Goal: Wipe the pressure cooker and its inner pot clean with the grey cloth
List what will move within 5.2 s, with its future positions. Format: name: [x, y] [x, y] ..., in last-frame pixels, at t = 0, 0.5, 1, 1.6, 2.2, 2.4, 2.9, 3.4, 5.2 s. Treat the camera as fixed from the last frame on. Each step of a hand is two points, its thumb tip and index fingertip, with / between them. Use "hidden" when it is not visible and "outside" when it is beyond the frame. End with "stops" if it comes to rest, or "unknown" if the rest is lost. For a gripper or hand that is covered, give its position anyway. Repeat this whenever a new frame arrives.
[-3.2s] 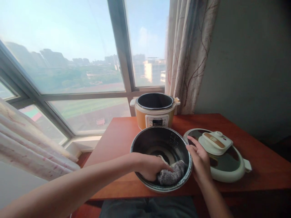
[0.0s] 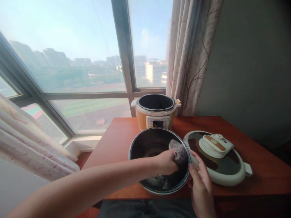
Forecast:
inner pot, black inside and gold outside: [160, 162] [167, 163] [167, 161] [163, 165] [162, 163] [163, 162] [161, 159] [161, 159] [163, 162]
grey cloth: [175, 160] [171, 180] [172, 177] [170, 166] [180, 167] [171, 177] [160, 175] [172, 160] [175, 163]
left hand: [176, 173]/[182, 160] [154, 179]/[173, 185] [155, 182]/[164, 185] [178, 156]/[179, 154] [167, 181]/[178, 172] [154, 179]/[167, 184] [146, 172]/[156, 176] [178, 163]/[180, 161] [180, 172]/[181, 169]
right hand: [189, 163]/[190, 152] [190, 143]/[192, 137] [197, 160]/[196, 151] [193, 166]/[191, 152] [191, 158]/[194, 146] [190, 152]/[195, 140] [188, 150]/[191, 141] [188, 160]/[188, 150] [193, 165]/[194, 154]

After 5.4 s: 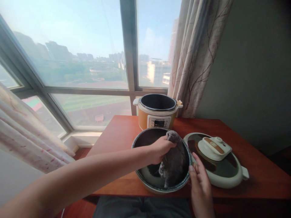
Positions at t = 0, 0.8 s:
grey cloth: [173, 159] [155, 172]
left hand: [177, 148]/[180, 145] [147, 168]/[149, 172]
right hand: [191, 165]/[193, 154] [188, 146]/[190, 139]

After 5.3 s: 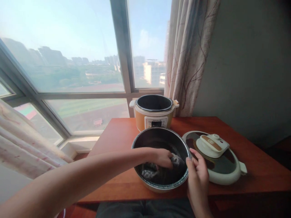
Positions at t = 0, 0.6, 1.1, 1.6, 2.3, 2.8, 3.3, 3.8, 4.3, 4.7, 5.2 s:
inner pot, black inside and gold outside: [161, 160] [161, 159] [161, 159] [161, 160] [147, 155] [141, 153] [139, 149] [138, 151] [137, 153] [138, 153] [139, 149]
grey cloth: hidden [169, 151] [186, 139] [225, 149] [160, 134] [148, 150] [143, 143] [137, 126] [136, 128] [141, 131] [143, 148]
right hand: [188, 156]/[190, 149] [185, 155]/[185, 143] [217, 147]/[196, 141] [218, 152]/[222, 144] [162, 149]/[161, 129] [147, 176]/[144, 150] [134, 161]/[132, 137] [120, 123]/[125, 123] [124, 129]/[123, 119] [134, 143]/[131, 124] [135, 176]/[133, 148]

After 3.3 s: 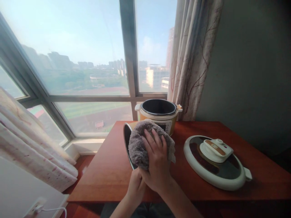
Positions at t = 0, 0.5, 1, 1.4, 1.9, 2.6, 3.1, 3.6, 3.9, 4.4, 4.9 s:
inner pot, black inside and gold outside: [145, 150] [144, 152] [144, 153] [145, 153] [145, 150] [142, 150] [140, 151] [138, 151] [138, 151] [140, 145] [140, 146]
grey cloth: [149, 144] [143, 128] [143, 130] [148, 133] [150, 149] [145, 142] [147, 137] [145, 136] [145, 133] [153, 161] [155, 157]
left hand: [149, 171]/[153, 174] [149, 177]/[154, 180] [149, 176]/[152, 184] [150, 178]/[153, 185] [145, 173]/[147, 171] [143, 168]/[145, 178] [146, 175]/[151, 171] [145, 182]/[150, 170] [145, 178]/[150, 171] [140, 164]/[145, 163] [142, 169]/[148, 167]
right hand: [141, 161]/[139, 138] [128, 125]/[132, 125] [132, 130]/[130, 121] [141, 144]/[138, 126] [142, 176]/[141, 148] [134, 150]/[135, 130] [136, 127]/[136, 118] [136, 129]/[136, 119] [137, 140]/[135, 125] [147, 186]/[147, 162] [150, 176]/[150, 155]

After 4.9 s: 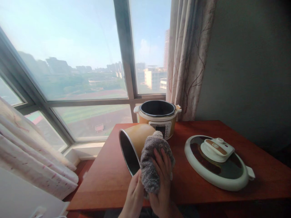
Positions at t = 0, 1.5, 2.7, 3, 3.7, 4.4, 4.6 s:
inner pot, black inside and gold outside: [140, 150] hidden [140, 146] [140, 152] [143, 159] [143, 153] [141, 149]
grey cloth: [156, 160] [154, 162] [149, 164] [154, 159] [150, 144] [145, 142] [146, 152]
right hand: [151, 180]/[150, 159] [148, 185]/[148, 160] [142, 188]/[141, 167] [145, 175]/[143, 155] [134, 135]/[132, 126] [135, 150]/[133, 132] [138, 170]/[138, 150]

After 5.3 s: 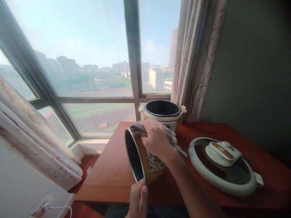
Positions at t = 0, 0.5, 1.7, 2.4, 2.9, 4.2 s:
inner pot, black inside and gold outside: [146, 156] [145, 155] [140, 147] [138, 147] [143, 147] [150, 154]
grey cloth: [155, 141] [151, 136] [149, 142] [152, 135] [161, 145] [158, 139]
left hand: [145, 186]/[153, 184] [147, 187]/[150, 176] [137, 158]/[141, 158] [151, 170]/[155, 165] [155, 171]/[160, 168] [150, 180]/[155, 175]
right hand: [142, 133]/[138, 125] [141, 128]/[139, 124] [140, 154]/[139, 137] [146, 140]/[146, 125] [157, 162]/[159, 143] [145, 135]/[142, 127]

